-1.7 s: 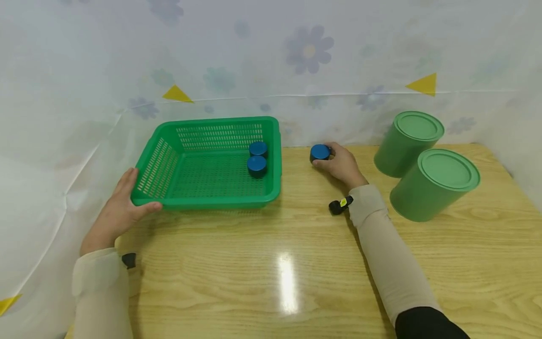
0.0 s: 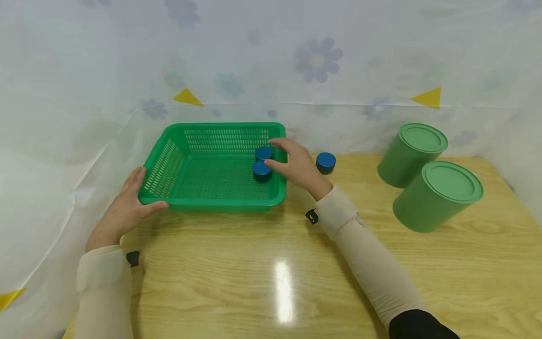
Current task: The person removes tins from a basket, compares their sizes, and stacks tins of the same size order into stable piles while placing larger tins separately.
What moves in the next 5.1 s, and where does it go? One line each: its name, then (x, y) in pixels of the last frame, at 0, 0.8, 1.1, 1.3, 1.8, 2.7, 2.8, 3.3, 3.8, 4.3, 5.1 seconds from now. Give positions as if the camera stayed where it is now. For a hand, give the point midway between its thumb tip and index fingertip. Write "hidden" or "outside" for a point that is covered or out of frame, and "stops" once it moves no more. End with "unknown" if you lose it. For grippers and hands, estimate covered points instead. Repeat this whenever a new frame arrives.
small blue round tin: (262, 171) (256, 176) (257, 175) (255, 170) (258, 153) (281, 137) (290, 135) (324, 134) (331, 150) stops
right hand: (268, 151) (254, 170) (255, 169) (254, 162) (258, 148) (285, 130) (293, 129) (324, 131) (332, 144) (331, 149) (330, 150)

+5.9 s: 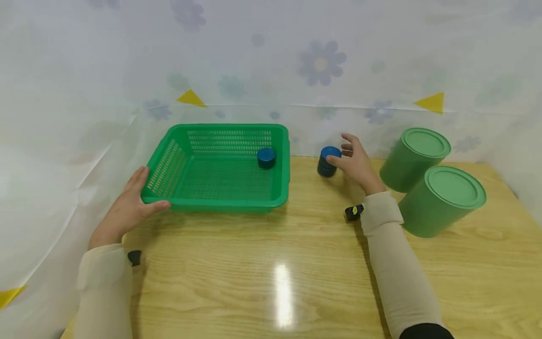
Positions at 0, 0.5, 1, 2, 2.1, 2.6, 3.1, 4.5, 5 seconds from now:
small blue round tin: (266, 158) (266, 158) (266, 158) (261, 167) (261, 166) (258, 149) (259, 135) (317, 133) (332, 141)
right hand: (337, 144) (314, 123) (267, 132) (256, 159) (256, 157) (257, 145) (258, 131) (318, 130) (334, 136)

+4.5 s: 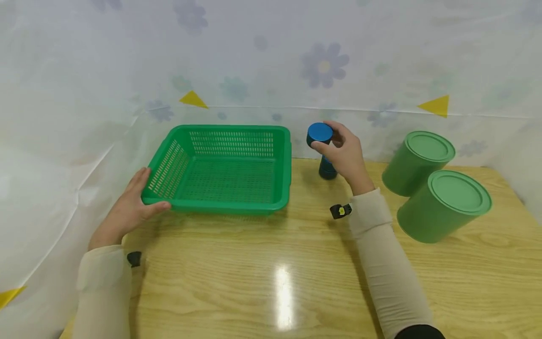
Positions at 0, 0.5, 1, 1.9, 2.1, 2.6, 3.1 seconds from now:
small blue round tin: (319, 135) (334, 143) (335, 148) stops
right hand: (321, 132) (336, 138) (337, 146) (337, 147) (336, 147) (343, 145) (345, 174)

